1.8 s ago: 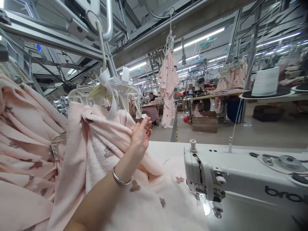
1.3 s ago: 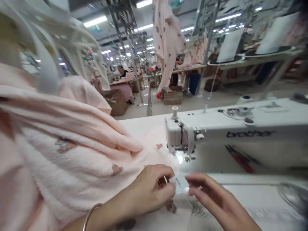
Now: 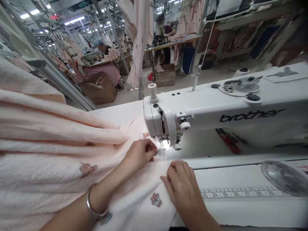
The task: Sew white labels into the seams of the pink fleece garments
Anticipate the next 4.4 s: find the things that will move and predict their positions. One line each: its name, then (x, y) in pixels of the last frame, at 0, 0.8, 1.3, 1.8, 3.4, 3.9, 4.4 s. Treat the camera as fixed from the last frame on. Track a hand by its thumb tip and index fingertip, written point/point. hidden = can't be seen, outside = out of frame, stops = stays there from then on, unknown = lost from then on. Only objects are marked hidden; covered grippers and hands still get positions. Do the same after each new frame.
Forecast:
pink fleece garment with bear print: (82, 160) (91, 155) (90, 158) (88, 156) (89, 150) (92, 150) (92, 148)
small white label: (161, 153) (160, 155) (161, 155) (161, 155) (161, 148) (160, 148) (159, 146)
left hand: (158, 151)/(156, 154) (157, 153)/(156, 155) (154, 155)/(155, 152) (154, 175)/(160, 160) (153, 167)/(160, 155) (153, 165)/(160, 153) (153, 161)/(159, 153)
right hand: (167, 175)/(169, 182) (166, 176)/(164, 159) (166, 175)/(164, 159) (166, 175)/(164, 159) (176, 152)/(166, 146) (173, 160)/(162, 150) (174, 162)/(164, 150)

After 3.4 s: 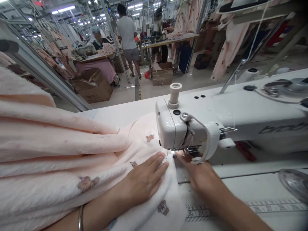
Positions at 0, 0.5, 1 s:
left hand: (162, 179)/(169, 164) (161, 176)/(168, 162) (161, 171)/(168, 161)
right hand: (187, 159)/(174, 152) (184, 170)/(171, 158) (185, 171)/(172, 157)

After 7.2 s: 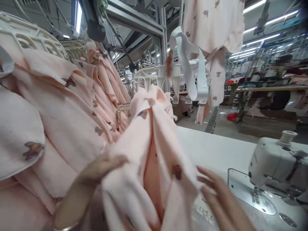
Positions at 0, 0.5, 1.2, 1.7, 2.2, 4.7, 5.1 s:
pink fleece garment with bear print: (152, 164) (168, 150) (179, 156) (163, 149) (164, 153) (178, 138) (178, 138)
small white label: hidden hidden hidden hidden hidden (208, 95) (271, 218)
left hand: (129, 153)/(133, 152) (187, 66)/(204, 79) (229, 153)/(212, 155) (222, 172)/(219, 173) (228, 185)/(228, 173) (209, 98)/(209, 99) (251, 208)/(258, 211)
right hand: (204, 185)/(199, 168) outside/(187, 212) outside outside outside/(246, 226) unknown

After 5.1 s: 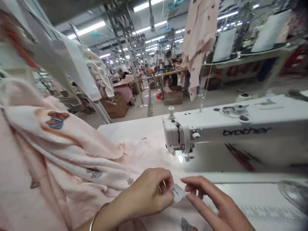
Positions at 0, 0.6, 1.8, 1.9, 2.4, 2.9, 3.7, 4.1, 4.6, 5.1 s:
pink fleece garment with bear print: (82, 170) (82, 170) (124, 169) (124, 169) (127, 169) (125, 170) (123, 169) (124, 168) (124, 167) (123, 163)
small white label: (179, 193) (175, 191) (179, 171) (179, 172) (179, 172) (179, 172) (179, 170) (179, 170) (179, 170) (176, 161)
left hand: (168, 194)/(172, 194) (177, 187)/(171, 190) (178, 167)/(175, 171) (178, 168)/(176, 172) (177, 169)/(175, 172) (177, 169)/(175, 172) (175, 189)/(181, 175) (175, 189)/(182, 175) (174, 189)/(182, 175) (171, 179)/(177, 168)

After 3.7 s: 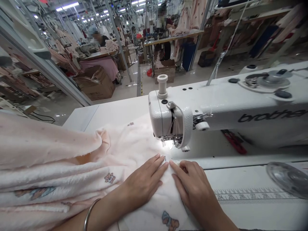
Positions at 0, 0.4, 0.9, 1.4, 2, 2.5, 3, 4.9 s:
pink fleece garment with bear print: (89, 173) (91, 172) (92, 170) (93, 162) (94, 160) (96, 159) (95, 159) hidden
small white label: (167, 159) (167, 158) (167, 159) (164, 148) (162, 145) (163, 144) (163, 144) hidden
left hand: (161, 180)/(169, 165) (161, 180)/(170, 165) (160, 179)/(170, 165) (157, 169)/(164, 156) (156, 164)/(163, 154) (157, 162)/(163, 152) (157, 155)/(162, 147) unknown
right hand: (178, 175)/(171, 161) (178, 174)/(171, 161) (179, 175)/(172, 162) (177, 141)/(169, 140) (178, 159)/(165, 149) (181, 160)/(166, 149) (184, 161)/(167, 147) outside

